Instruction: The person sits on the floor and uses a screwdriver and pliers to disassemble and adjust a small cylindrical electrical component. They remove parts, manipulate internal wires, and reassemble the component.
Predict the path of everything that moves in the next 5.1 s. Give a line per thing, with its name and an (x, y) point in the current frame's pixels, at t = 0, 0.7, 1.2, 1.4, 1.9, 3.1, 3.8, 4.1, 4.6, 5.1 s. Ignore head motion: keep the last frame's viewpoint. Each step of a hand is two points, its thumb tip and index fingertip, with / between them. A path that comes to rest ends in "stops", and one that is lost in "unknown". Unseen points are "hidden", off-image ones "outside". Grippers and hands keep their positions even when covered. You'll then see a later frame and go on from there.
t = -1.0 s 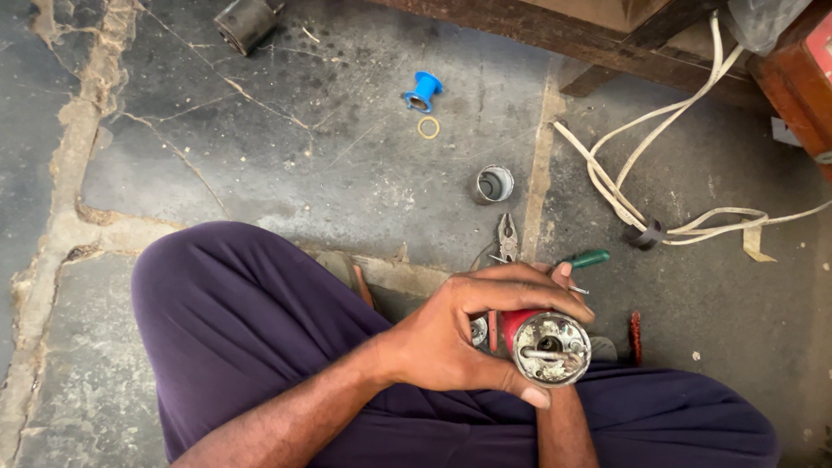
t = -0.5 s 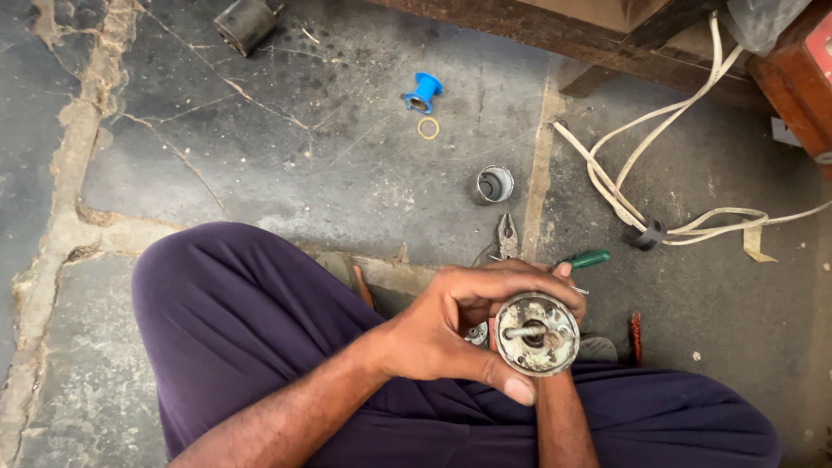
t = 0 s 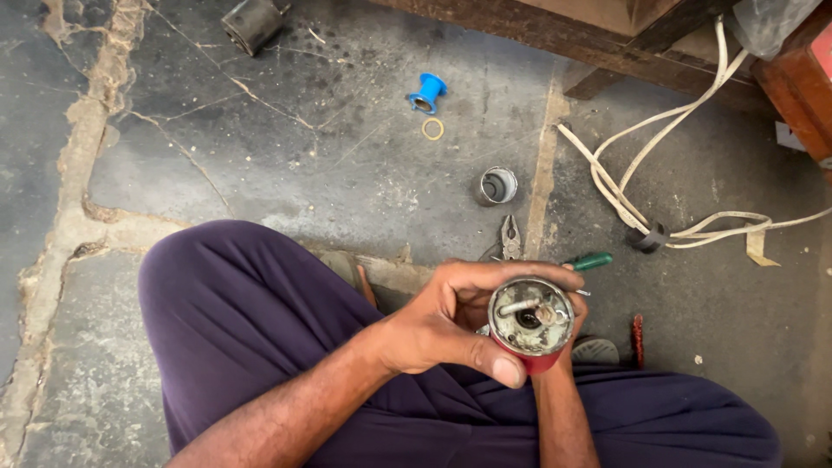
red cylindrical motor housing: (530, 325) (535, 337) (534, 342) (531, 338) (486, 288) (524, 259) (524, 260) (526, 264) (530, 268) (533, 273)
thin metal rod: (582, 292) (580, 294) (577, 291) (575, 289) (583, 282) (596, 279) (577, 273) (573, 276) (569, 283) (550, 267)
left hand: (513, 380)/(563, 289) (535, 402)/(566, 319) (538, 395)/(567, 326) (537, 384)/(571, 318) (474, 307)/(512, 266) (518, 283)/(541, 251) (516, 283)/(540, 254) (525, 287)/(544, 255) (536, 281)/(558, 263) (533, 276)/(557, 266)
right hand: (563, 265)/(532, 277) (560, 260)/(530, 272) (562, 257)/(531, 270) (563, 262)/(532, 275) (606, 281)/(572, 273) (596, 276)/(591, 280) (577, 272)/(571, 273) (570, 273)/(569, 273) (560, 282)/(566, 276) (542, 313)/(575, 297)

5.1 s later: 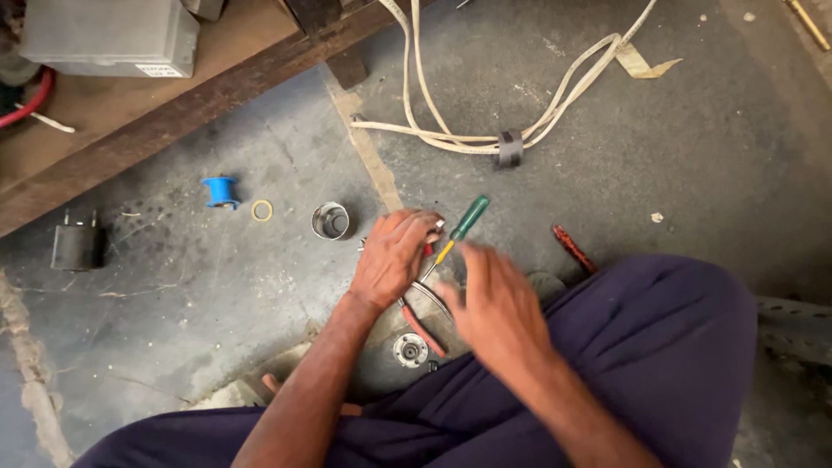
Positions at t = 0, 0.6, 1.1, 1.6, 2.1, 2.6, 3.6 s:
thin metal rod: (437, 225) (440, 223) (450, 223) (442, 210) (447, 221) (456, 213) hidden
red-handled pliers: (415, 303) (415, 303) (404, 301) (414, 327) (503, 260) (761, 408) (517, 194)
left hand: (431, 243)/(440, 220) (431, 246)/(441, 225) (436, 243)/(445, 225) (427, 240)/(438, 218) (431, 243)/(441, 222) (435, 247)/(444, 227) (448, 261)/(435, 210)
right hand: (436, 283)/(463, 242) (395, 374)/(408, 317) (399, 336)/(420, 306) (441, 386)/(441, 341) (514, 334)/(531, 272) (492, 326)/(511, 259) (505, 228)/(539, 204)

